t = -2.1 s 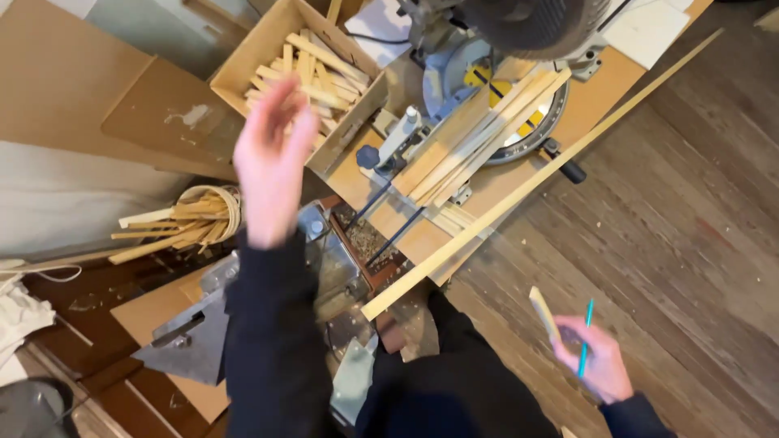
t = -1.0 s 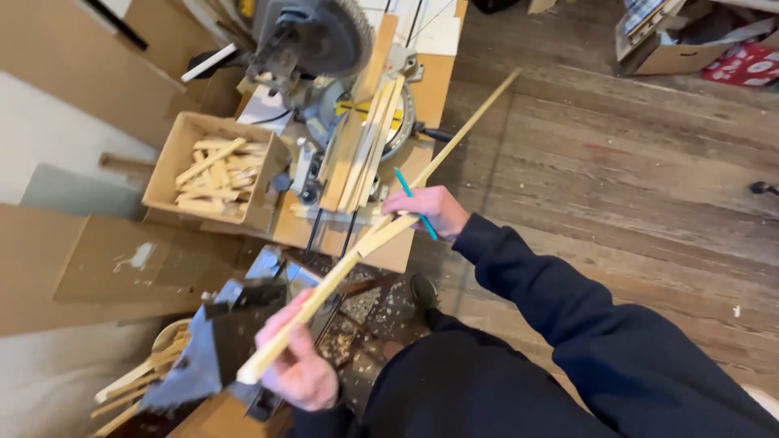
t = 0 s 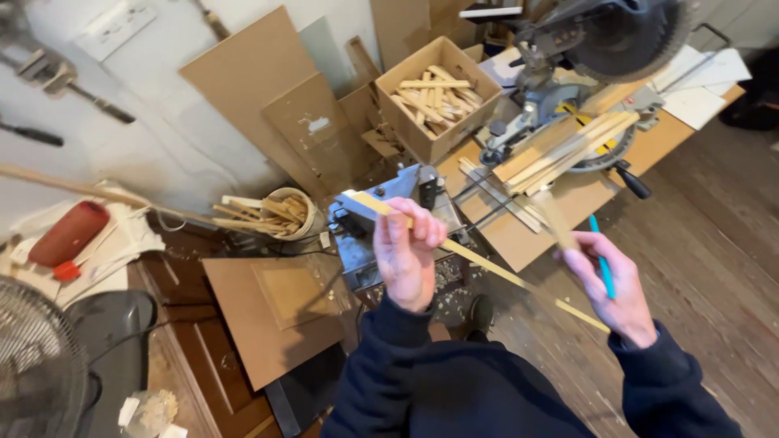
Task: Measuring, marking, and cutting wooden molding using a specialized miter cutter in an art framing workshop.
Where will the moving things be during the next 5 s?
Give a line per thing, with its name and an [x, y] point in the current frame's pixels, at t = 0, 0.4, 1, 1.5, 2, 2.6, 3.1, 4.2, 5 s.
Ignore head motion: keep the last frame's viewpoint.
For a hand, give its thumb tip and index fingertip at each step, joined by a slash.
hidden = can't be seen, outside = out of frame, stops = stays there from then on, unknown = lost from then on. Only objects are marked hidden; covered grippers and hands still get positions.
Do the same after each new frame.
long wooden molding strip: [499, 271] [493, 274] [480, 260] [600, 338] [567, 327] [586, 347] [591, 361] hidden hidden
short mitered wooden template piece: [555, 221] [550, 211] [484, 276] [403, 235] [398, 256] [402, 276] [392, 281] [395, 298] [398, 297]
teal pencil: [602, 258] [629, 220] [564, 245] [495, 267] [491, 291] [499, 311] [494, 322] [442, 304] [439, 308]
left hand: [392, 217]/[408, 217] [376, 211]/[399, 211] [387, 215]/[405, 215] [385, 229]/[409, 225] [387, 248]/[405, 251] [386, 270]/[414, 271] [411, 311]/[412, 283] [446, 337]/[444, 307] [452, 335]/[454, 306]
right hand: [567, 255]/[561, 243] [574, 220]/[571, 196] [495, 278]/[538, 270] [435, 261]/[444, 245] [428, 281]/[434, 263] [429, 296]/[439, 281] [424, 313]/[437, 293] [387, 328]/[369, 289] [380, 326]/[362, 293]

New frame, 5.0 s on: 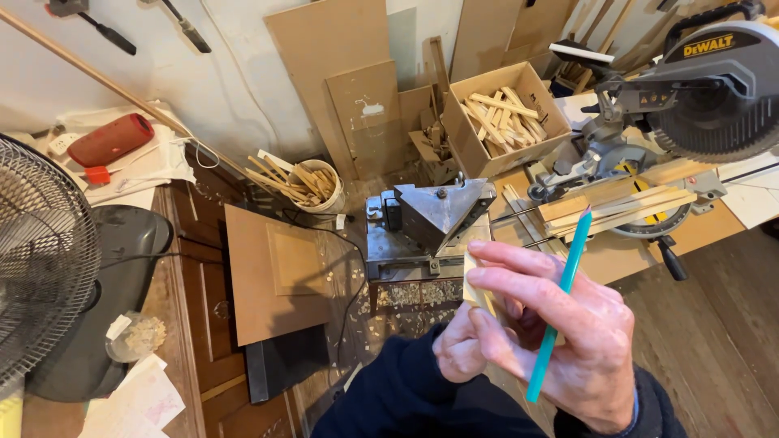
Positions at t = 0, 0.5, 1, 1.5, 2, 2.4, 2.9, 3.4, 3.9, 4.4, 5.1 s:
long wooden molding strip: hidden hidden [583, 325] [558, 295] [580, 300] [573, 310] [606, 338] [561, 326] [581, 342] [582, 344] [587, 356]
short mitered wooden template piece: [477, 286] [477, 281] [474, 272] [459, 251] [452, 250] [430, 263] [404, 267] [383, 270] [383, 276] [384, 276] [383, 284]
teal pencil: [559, 304] [566, 304] [602, 332] [571, 302] [568, 297] [557, 289] [549, 302] [610, 369] [583, 378] [582, 378] [624, 413]
left hand: [506, 339]/[511, 312] [505, 339]/[509, 311] [495, 262]/[489, 254] [484, 222]/[479, 214] [474, 222]/[471, 225] [477, 239]/[470, 234] [503, 300]/[493, 254] [501, 306]/[496, 280] [509, 314]/[503, 284] [511, 322]/[507, 291] [512, 328]/[509, 298]
right hand: [479, 308]/[480, 269] [482, 308]/[485, 269] [519, 337]/[554, 296] [529, 296]/[538, 277] [523, 300]/[530, 277] [519, 307]/[514, 289] [508, 313]/[506, 293] [625, 374]/[572, 331] [567, 363]/[555, 341] [558, 362]/[563, 345] [586, 384]/[584, 363]

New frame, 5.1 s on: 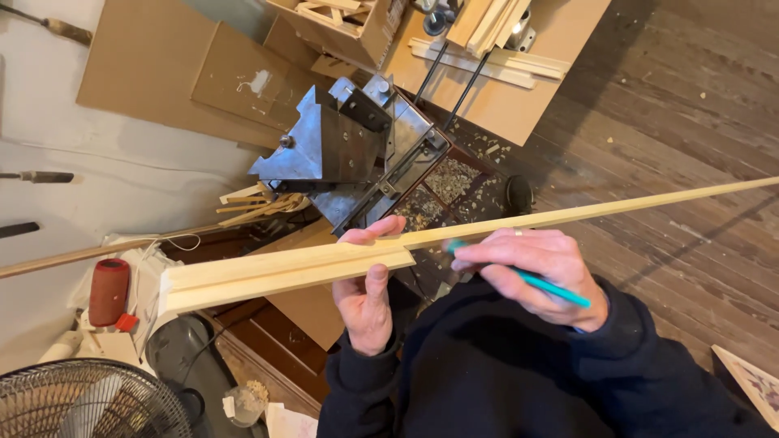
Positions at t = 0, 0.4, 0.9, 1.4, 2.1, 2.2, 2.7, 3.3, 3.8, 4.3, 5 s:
long wooden molding strip: [481, 227] [536, 228] [499, 207] [502, 191] [454, 196] [444, 189] [443, 146] [430, 115] [434, 107] [404, 90] [413, 94]
short mitered wooden template piece: [292, 279] [294, 282] [459, 62] [444, 64] [426, 84] stops
teal pencil: [523, 275] [436, 269] [544, 108] [487, 80] [572, 165] [577, 149] [583, 53] outside [530, 5] [426, 143] [440, 154]
left hand: [381, 261]/[371, 228] [379, 261]/[368, 232] [354, 244]/[355, 226] [338, 238]/[343, 230] [294, 236]/[294, 225] [285, 231]/[256, 226] [318, 235]/[306, 222] [336, 215]/[326, 202] [349, 216]/[342, 198] [335, 212]/[330, 193] [335, 205]/[327, 195]
right hand: [475, 269]/[457, 252] [415, 283]/[407, 261] [509, 113]/[521, 106] [480, 87]/[485, 79] [553, 185]/[561, 177] [558, 169]/[564, 162] [564, 84]/[576, 67] [528, 32]/[543, 18] [513, 39]/[528, 22] [416, 143]/[406, 133] [431, 140]/[421, 133]

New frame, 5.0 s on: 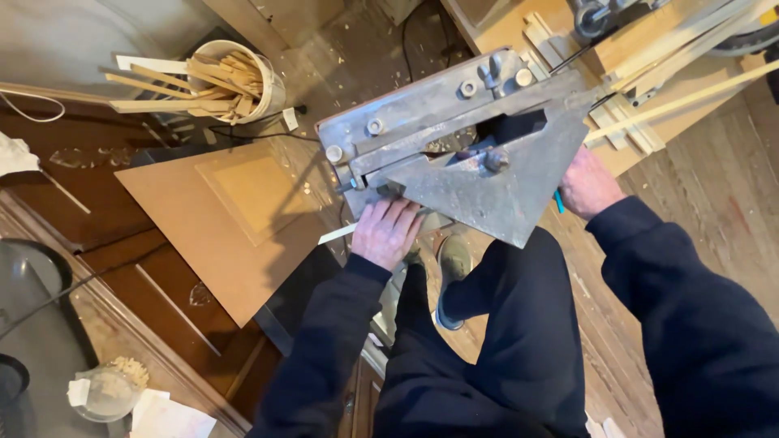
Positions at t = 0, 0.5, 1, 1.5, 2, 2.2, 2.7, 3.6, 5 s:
long wooden molding strip: [615, 129] [609, 129] [589, 134] [594, 135] [680, 131] [686, 118] [632, 126] [757, 125] outside
teal pencil: [559, 201] [558, 199] [552, 195] [555, 197] [554, 193] [546, 178] [545, 161] outside [551, 157]
short mitered wooden molding piece: hidden hidden hidden hidden [346, 251] [347, 245] [347, 231] [337, 237] [342, 237]
left hand: [417, 218]/[416, 202] [417, 215]/[414, 201] [413, 219]/[412, 205] [411, 221]/[411, 207] [410, 227]/[414, 213] [413, 234]/[416, 219] [416, 211]/[415, 199] [411, 220]/[408, 208] [415, 220]/[407, 214]
right hand: [553, 178]/[542, 162] [552, 181]/[545, 166] [528, 187]/[523, 172] [544, 189]/[541, 179] [530, 178]/[522, 169] [522, 180]/[515, 164] [521, 186]/[531, 165] [746, 174]/[756, 168] [544, 124]/[527, 132]

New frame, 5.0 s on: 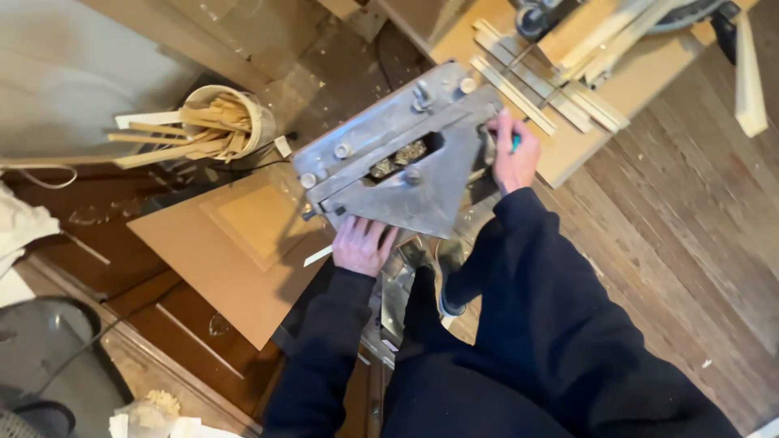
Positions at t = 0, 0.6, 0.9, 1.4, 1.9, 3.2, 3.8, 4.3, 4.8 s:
teal pencil: [515, 144] [512, 169] [489, 166] [497, 295] [451, 301] [558, 257] [529, 140] [531, 137] [524, 131]
short mitered wooden molding piece: [326, 253] [322, 252] [321, 256] [359, 250] [359, 250] [359, 250] [342, 265] [335, 260] [334, 256]
left hand: [393, 226]/[384, 222] [392, 225]/[381, 220] [394, 225]/[383, 218] [447, 299]/[443, 271] [436, 309]/[442, 296] [507, 286]/[501, 257] [409, 247]/[397, 232] [405, 243]/[392, 232] [403, 239]/[393, 227]
right hand: [500, 114]/[489, 124] [500, 142]/[504, 140] [473, 167]/[468, 159] [482, 290]/[480, 286] [489, 231]/[486, 200] [560, 260]/[542, 253] [522, 120]/[514, 125] [516, 124]/[517, 122] [497, 129]/[514, 115]

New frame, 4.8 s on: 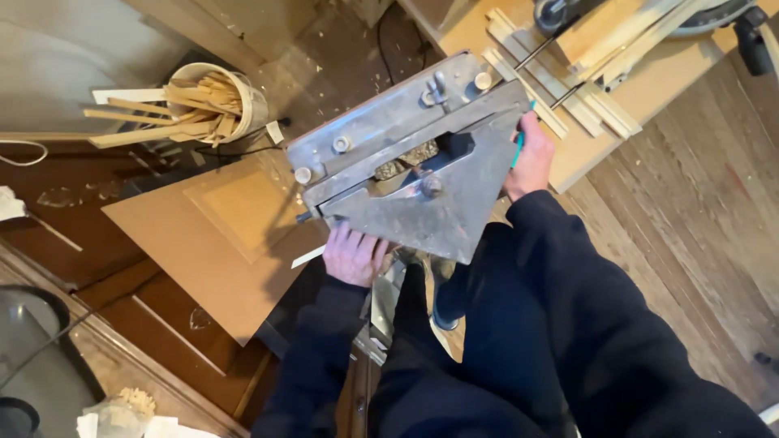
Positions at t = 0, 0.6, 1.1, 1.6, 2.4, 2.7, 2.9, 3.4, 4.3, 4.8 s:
teal pencil: [521, 141] [525, 152] [522, 159] [522, 159] [521, 159] [519, 160] [520, 164] [522, 172] hidden hidden
short mitered wooden molding piece: [314, 254] [332, 246] [332, 250] [324, 242] [335, 243] [330, 246] [330, 246] [339, 253] [329, 244] [329, 244]
left hand: [388, 242]/[378, 229] [386, 235]/[381, 222] [387, 236]/[385, 221] stops
right hand: [494, 136]/[512, 124] [515, 130]/[513, 124] [511, 132]/[508, 130] [534, 132]/[524, 129] [511, 135]/[509, 133] [503, 140]/[508, 126] [525, 134]/[515, 126] [515, 146]/[515, 140] [523, 130]/[511, 127] [521, 133]/[509, 127]

